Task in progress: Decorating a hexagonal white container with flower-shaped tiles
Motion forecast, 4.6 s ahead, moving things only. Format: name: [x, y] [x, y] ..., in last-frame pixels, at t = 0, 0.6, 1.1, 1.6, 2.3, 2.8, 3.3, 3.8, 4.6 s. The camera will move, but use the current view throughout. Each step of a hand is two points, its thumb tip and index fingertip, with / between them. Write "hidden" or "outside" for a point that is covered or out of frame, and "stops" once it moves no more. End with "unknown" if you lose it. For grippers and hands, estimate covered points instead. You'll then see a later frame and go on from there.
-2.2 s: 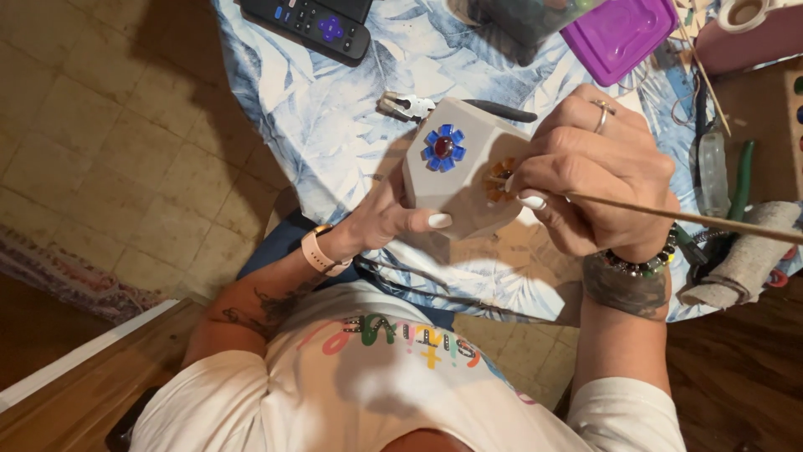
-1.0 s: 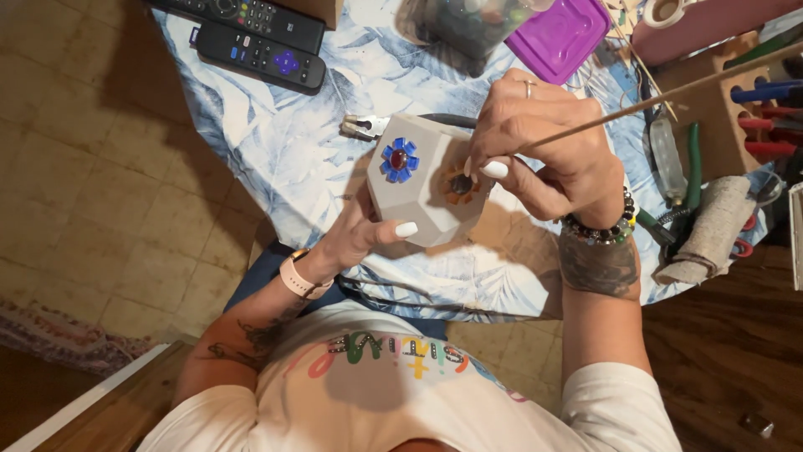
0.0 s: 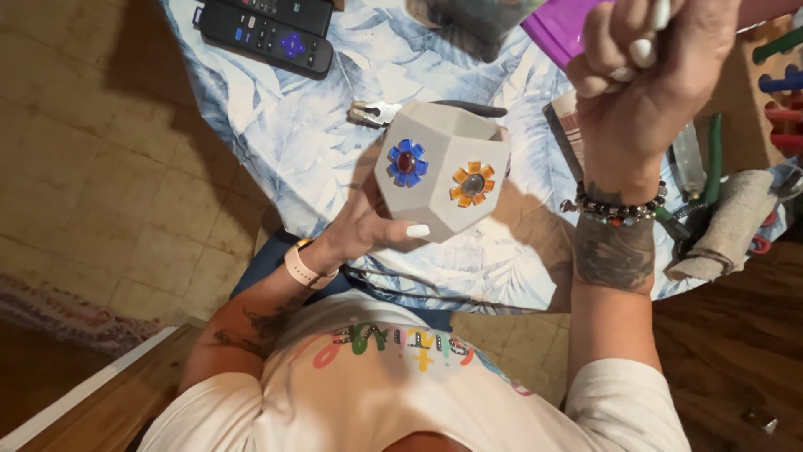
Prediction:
white hexagonal container with flower tiles: [443, 169] [443, 173] [438, 170] [437, 176] [432, 221] [438, 209] [435, 202] [445, 207] [461, 221]
left hand: [418, 231]/[431, 156] [415, 232]/[438, 163] [415, 224]/[431, 162] [411, 229]/[429, 163] [382, 269]/[409, 227] [425, 280]/[438, 222] [421, 280]/[426, 222] [435, 282]/[441, 207] [396, 307]/[405, 212]
right hand: outside/[643, 53] [701, 11]/[656, 65] [642, 35]/[588, 59] [655, 59]/[616, 34] [564, 236]/[584, 215] [494, 317]/[520, 302] [457, 329]/[466, 302] [477, 291]/[478, 269] [452, 291]/[561, 227]

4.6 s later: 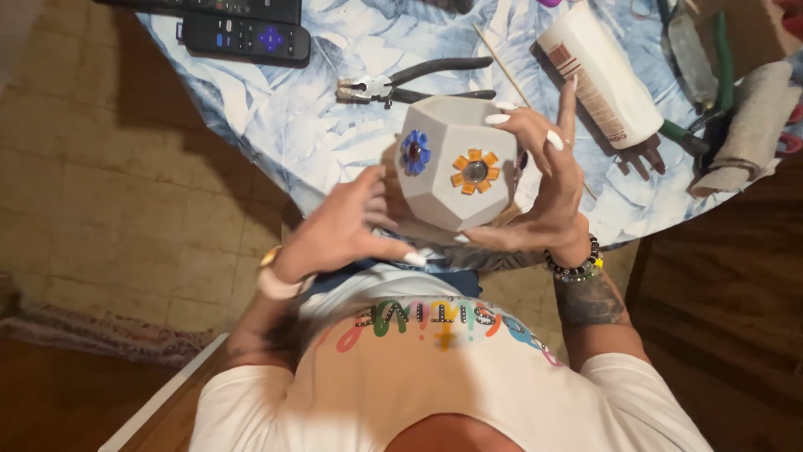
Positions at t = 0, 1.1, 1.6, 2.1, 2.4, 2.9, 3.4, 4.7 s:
left hand: [415, 260]/[410, 172] [483, 265]/[437, 177] [480, 258]/[441, 175] [478, 254]/[441, 172] [482, 260]/[430, 170] [468, 263]/[449, 187] [464, 258]/[446, 170] [470, 242]/[459, 166]
right hand: [464, 234]/[550, 143] [455, 226]/[525, 145] [455, 223]/[518, 136] [453, 222]/[525, 141] [454, 220]/[526, 140] [465, 220]/[527, 138] [466, 220]/[527, 134] [466, 216]/[524, 130]

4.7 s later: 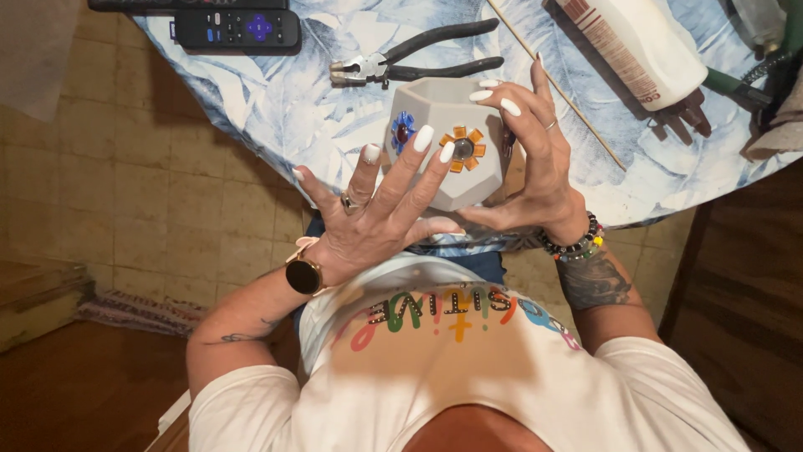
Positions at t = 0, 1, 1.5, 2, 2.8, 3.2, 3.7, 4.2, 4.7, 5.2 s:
left hand: [469, 233]/[447, 152] [473, 229]/[446, 155] [454, 248]/[406, 166] [464, 241]/[436, 134] [467, 235]/[442, 134] [468, 233]/[444, 134] [412, 232]/[401, 219] [453, 253]/[455, 181] [465, 218]/[411, 111] [468, 210]/[410, 110]
right hand: [456, 207]/[507, 111] [452, 209]/[505, 109] [454, 212]/[507, 114] [451, 211]/[501, 114] [451, 213]/[500, 114] [451, 213]/[503, 114] [452, 211]/[504, 115] [451, 210]/[501, 112] [451, 216]/[501, 117] [456, 223]/[460, 184]

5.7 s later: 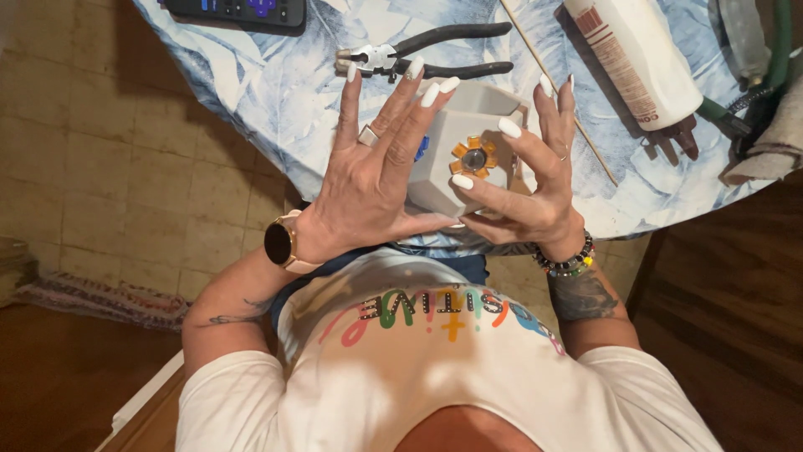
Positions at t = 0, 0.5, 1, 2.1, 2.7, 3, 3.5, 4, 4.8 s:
left hand: [472, 210]/[431, 104] [475, 212]/[431, 105] [471, 214]/[429, 107] [470, 218]/[437, 119] stops
right hand: [459, 218]/[462, 182] [465, 220]/[465, 181] [469, 228]/[460, 193] [437, 242]/[463, 185] [438, 236]/[462, 182] [460, 238]/[472, 207] [482, 213]/[472, 197] [479, 209]/[474, 195] [489, 215]/[486, 196]

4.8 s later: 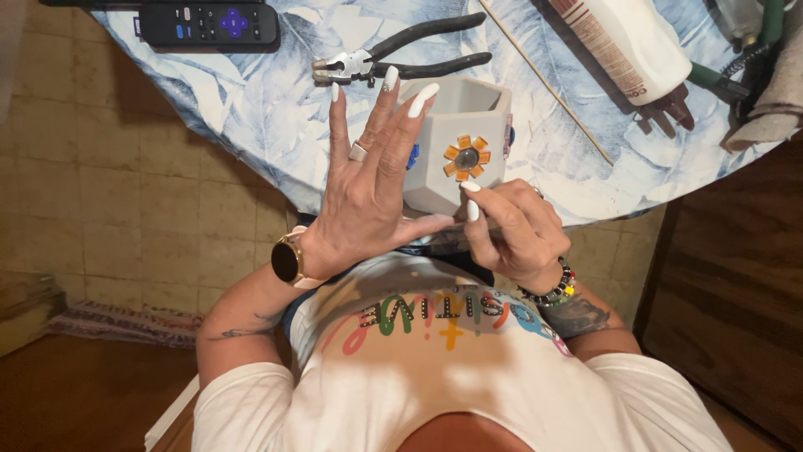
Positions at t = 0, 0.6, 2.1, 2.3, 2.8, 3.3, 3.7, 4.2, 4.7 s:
white hexagonal container with flower tiles: [454, 147] [453, 145] [456, 143] [456, 145] [453, 150] [435, 156] [439, 158] [442, 152] [429, 162]
left hand: [470, 216]/[415, 115] [472, 217]/[417, 114] [473, 215]/[420, 114] [471, 217]/[419, 118] [467, 217]/[420, 124] [458, 218]/[403, 140] [462, 221]/[410, 138] [460, 217]/[401, 131] [445, 221]/[394, 144]
right hand: [478, 206]/[473, 188] [476, 228]/[461, 185] [498, 230]/[492, 182] [522, 203]/[529, 151] [487, 217]/[509, 147] [486, 217]/[488, 133] [457, 249]/[454, 167] [467, 238]/[532, 118] [454, 223]/[520, 100]

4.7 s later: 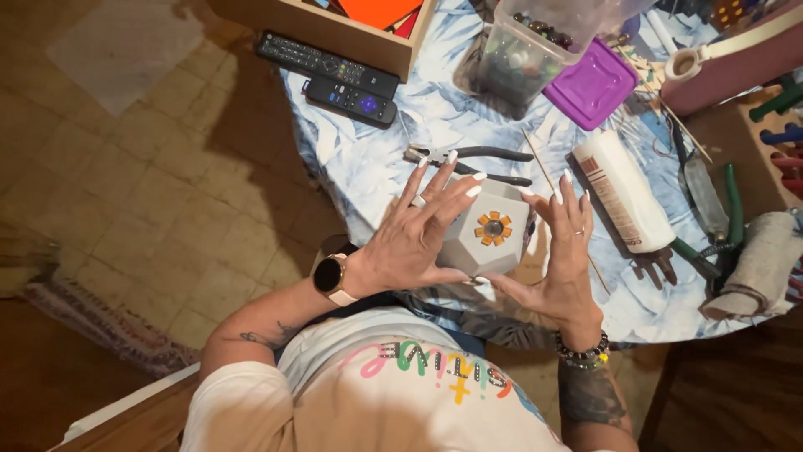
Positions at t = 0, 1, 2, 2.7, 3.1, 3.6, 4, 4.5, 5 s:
left hand: [472, 280]/[471, 195] [472, 280]/[472, 195] [476, 281]/[479, 196] [486, 274]/[479, 212] [485, 273]/[470, 225] [486, 281]/[483, 218] [480, 278]/[482, 218] [478, 277]/[484, 217] [478, 279]/[476, 218]
right hand: [482, 277]/[557, 197] [506, 268]/[584, 210] [559, 224]/[529, 185] [548, 232]/[542, 212] [521, 251]/[521, 198] [513, 255]/[518, 224] [509, 247]/[519, 229] [513, 262]/[510, 216] [494, 278]/[516, 195]

